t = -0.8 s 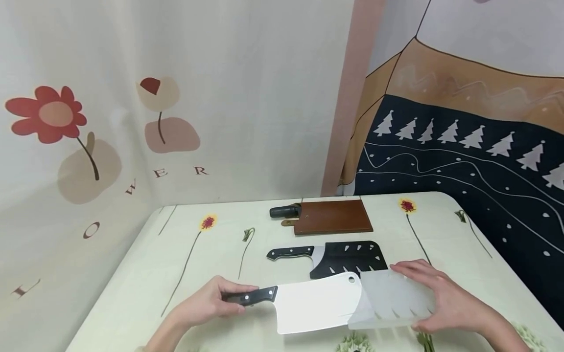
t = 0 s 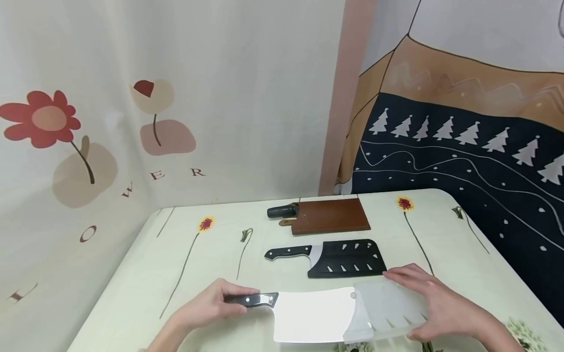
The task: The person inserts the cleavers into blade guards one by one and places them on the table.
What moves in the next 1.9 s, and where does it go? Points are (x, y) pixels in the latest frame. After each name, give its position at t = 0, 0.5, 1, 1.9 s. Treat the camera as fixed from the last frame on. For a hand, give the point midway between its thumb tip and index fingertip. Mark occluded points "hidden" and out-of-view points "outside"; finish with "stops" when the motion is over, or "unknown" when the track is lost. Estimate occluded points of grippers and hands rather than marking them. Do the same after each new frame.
steel cleaver with black handle: (301, 313) (328, 311) (340, 314) (344, 308)
translucent white blade guard: (388, 308) (366, 313) (356, 315) (359, 310)
left hand: (247, 305) (272, 306) (285, 309) (269, 305)
right hand: (385, 306) (369, 309) (354, 310) (358, 311)

